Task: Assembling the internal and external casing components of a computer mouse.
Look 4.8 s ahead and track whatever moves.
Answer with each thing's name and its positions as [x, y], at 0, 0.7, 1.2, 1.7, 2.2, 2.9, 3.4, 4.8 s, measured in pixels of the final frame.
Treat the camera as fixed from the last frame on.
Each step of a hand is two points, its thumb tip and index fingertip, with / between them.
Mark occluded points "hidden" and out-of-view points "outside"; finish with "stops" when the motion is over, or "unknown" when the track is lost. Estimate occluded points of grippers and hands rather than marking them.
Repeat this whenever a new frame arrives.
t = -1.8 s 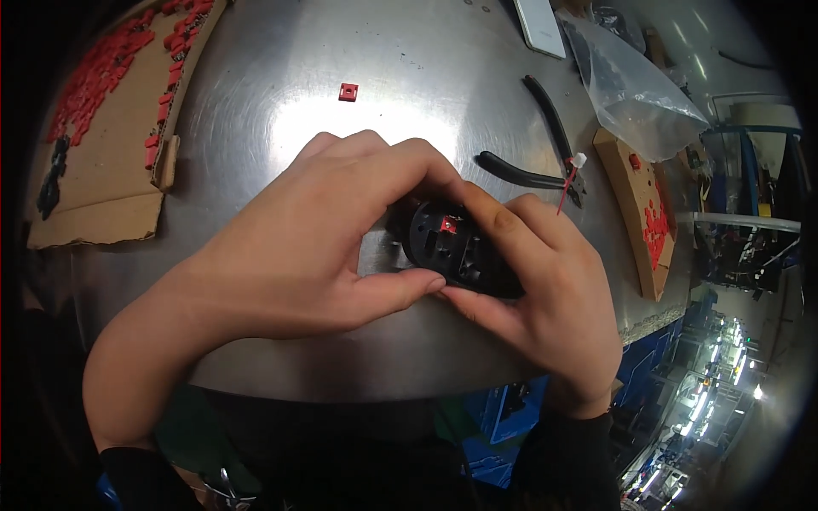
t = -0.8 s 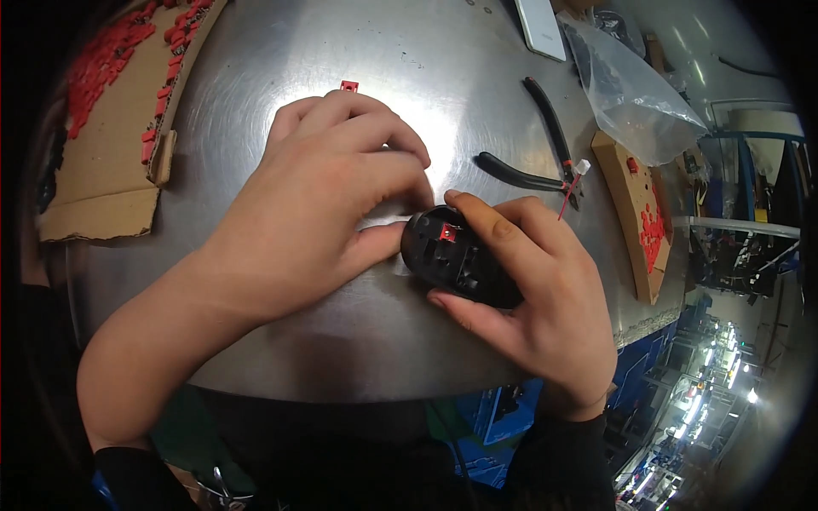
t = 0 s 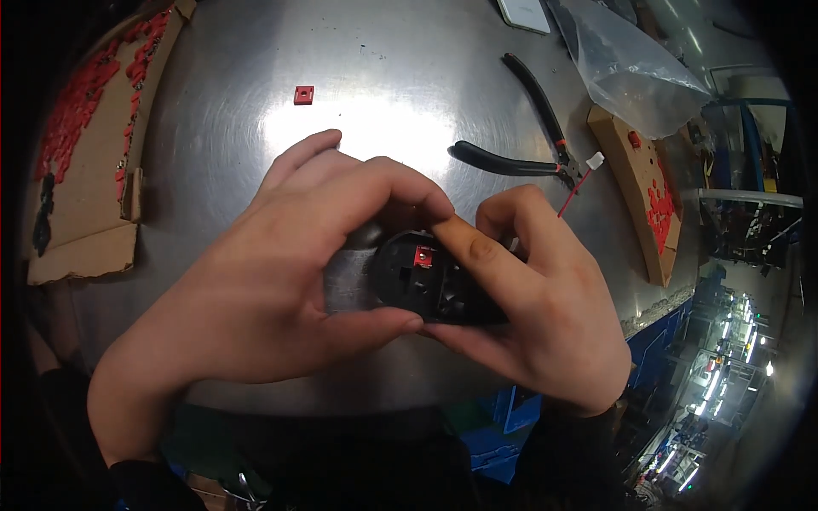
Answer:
black mouse casing with wire: [435, 281] [436, 285] [431, 278] [426, 267] [419, 283] [415, 276] [428, 215] [416, 255]
red switch with metal spring: [423, 257] [417, 261] [414, 250] [409, 239] [396, 248] [388, 244] hidden [383, 235]
left hand: [385, 328]/[435, 213] [373, 312]/[410, 235] [378, 259]/[413, 215] [378, 250]/[392, 193] [369, 270]/[383, 213] [355, 260]/[373, 220] [375, 202]/[400, 202] [371, 253]/[373, 178]
right hand: [447, 323]/[443, 228] [450, 317]/[429, 215] [443, 312]/[429, 210] [440, 308]/[433, 202] [416, 341]/[432, 186] [412, 340]/[425, 195] [411, 243]/[424, 159] [423, 293]/[413, 195]

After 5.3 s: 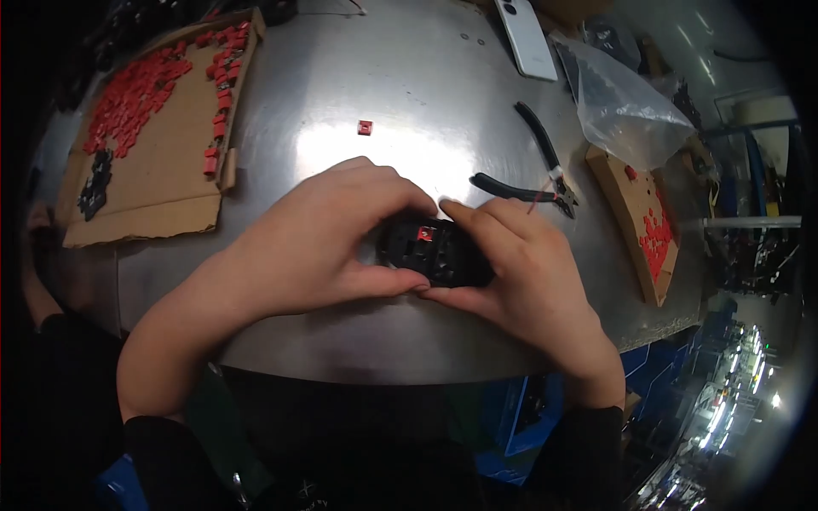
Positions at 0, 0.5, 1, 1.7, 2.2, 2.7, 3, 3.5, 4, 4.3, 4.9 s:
black mouse casing with wire: [437, 253] [465, 252] [469, 250] [442, 250] [442, 249] [442, 248] [443, 250] [441, 251] [434, 245] [452, 252] [445, 248]
small flat red square cap: [364, 128] [364, 128] [395, 164] [446, 227] [438, 233] [439, 230] [438, 229] [437, 227] [432, 228] [438, 231] [438, 230]
red switch with metal spring: [424, 234] [442, 232] [446, 228] [433, 236] [434, 233] [433, 232] [433, 231] hidden hidden hidden hidden
left hand: [413, 280]/[425, 214] [442, 280]/[444, 219] [448, 276]/[449, 216] [430, 282]/[435, 222] [427, 275]/[433, 221] [427, 276]/[431, 218] [427, 279]/[430, 219] [428, 276]/[427, 219] [428, 275]/[427, 218] [430, 283]/[432, 219] [430, 281]/[433, 216]
right hand: [439, 286]/[447, 205] [568, 200]/[584, 145] [407, 134]/[396, 118] [471, 246]/[462, 228] [464, 256]/[456, 240] [468, 249]/[464, 236] [469, 242]/[460, 228] [447, 246]/[452, 231] [448, 246]/[447, 236] [460, 249]/[461, 227] [465, 242]/[458, 219]

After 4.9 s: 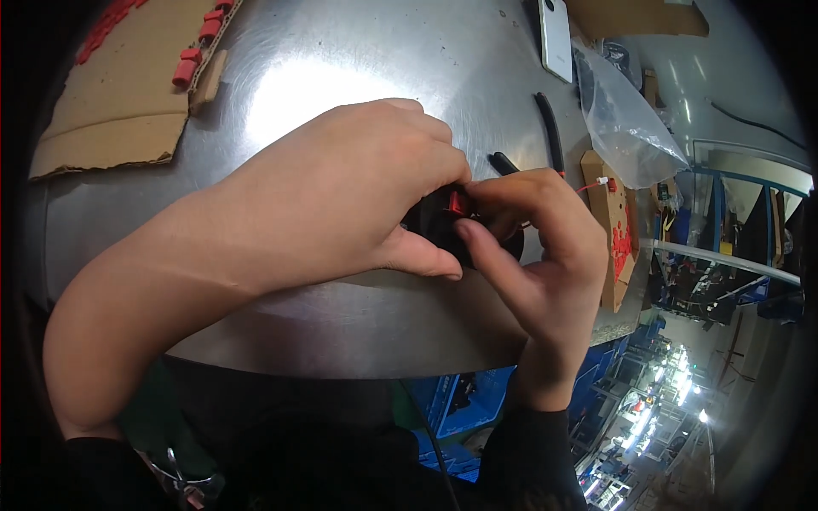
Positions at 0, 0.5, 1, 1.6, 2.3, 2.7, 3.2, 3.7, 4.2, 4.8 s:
black mouse casing with wire: [455, 225] [462, 236] [466, 237] [466, 234] [464, 236] [457, 234] [452, 233] [454, 239] [446, 234] [437, 223]
small flat red square cap: [456, 203] hidden hidden [477, 131] [479, 131] [477, 196] [456, 201] [470, 195] [459, 195] [458, 192]
red switch with metal spring: hidden hidden hidden [458, 191] [525, 155] [493, 143] [477, 147] [463, 152] hidden hidden
left hand: [430, 261]/[447, 186] [437, 260]/[423, 199] [432, 264]/[441, 191] [434, 268]/[442, 196] [425, 273]/[450, 192] stops
right hand: [478, 222]/[482, 195] [505, 221]/[478, 203] [496, 224]/[483, 207] [492, 140]/[497, 138] [481, 149]/[490, 132] [482, 224]/[496, 197] [471, 232]/[480, 208] [478, 229]/[489, 211] [460, 234]/[474, 213] [464, 230]/[474, 213]

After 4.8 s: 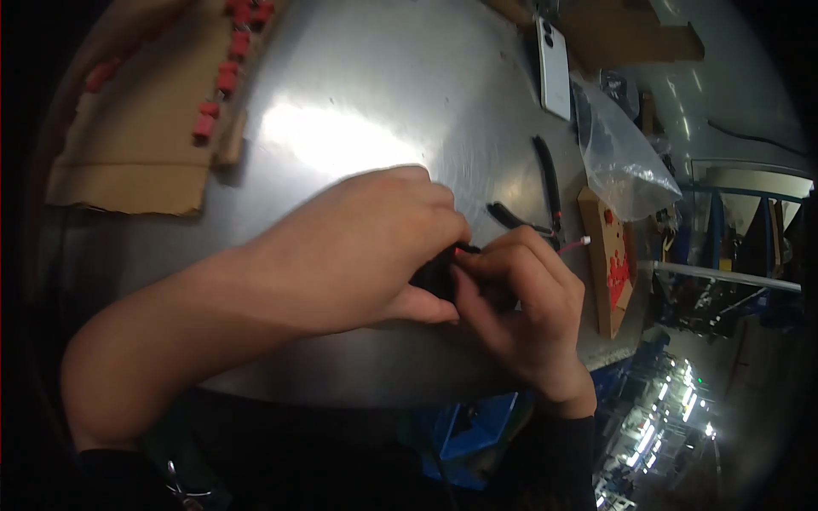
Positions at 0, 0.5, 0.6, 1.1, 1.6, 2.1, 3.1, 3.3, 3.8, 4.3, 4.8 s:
black mouse casing with wire: [442, 272] [458, 256] [459, 239] [456, 200] [575, 181] [622, 198] [520, 191] [513, 207] [490, 215] [479, 262] [450, 286]
small flat red square cap: [459, 253] hidden hidden hidden hidden [521, 75] stops
red switch with metal spring: hidden hidden hidden hidden hidden [433, 172] [498, 24] stops
red switch with metal spring: hidden hidden hidden hidden hidden hidden hidden hidden hidden [432, 224] [440, 259]
left hand: [437, 309]/[453, 244] [451, 290]/[455, 234] [453, 281]/[453, 228] [451, 193]/[470, 156] [430, 204]/[441, 189] [418, 173]/[434, 163] [306, 41]/[313, 30] [247, 21]/[265, 4] [237, 13]/[231, 1] [419, 240]/[439, 191] [417, 274]/[417, 221]
right hand: [465, 278]/[474, 265] [470, 264]/[477, 249] [467, 256]/[478, 251] [482, 195]/[488, 171] [592, 169]/[578, 152] [654, 204]/[635, 157] [519, 204]/[535, 148] [504, 219]/[519, 159] [485, 229]/[490, 169] [436, 305]/[508, 198] [404, 331]/[479, 241]

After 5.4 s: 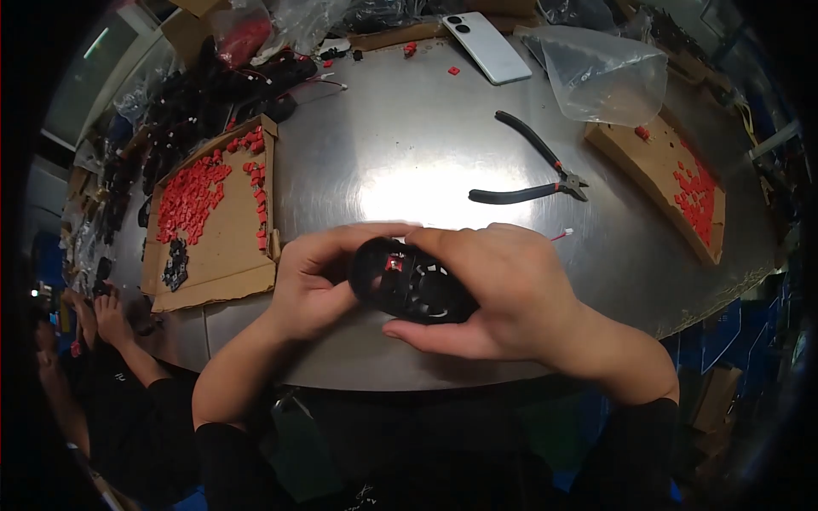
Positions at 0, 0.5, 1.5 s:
black mouse casing with wire: [412, 284] [477, 218] [421, 250]
red switch with metal spring: [394, 263] [353, 241] [365, 253]
left hand: [383, 273]/[392, 243] [349, 254]/[349, 232] [371, 271]/[377, 236]
right hand: [408, 324]/[415, 245] [526, 156]/[408, 208] [415, 296]/[413, 200]

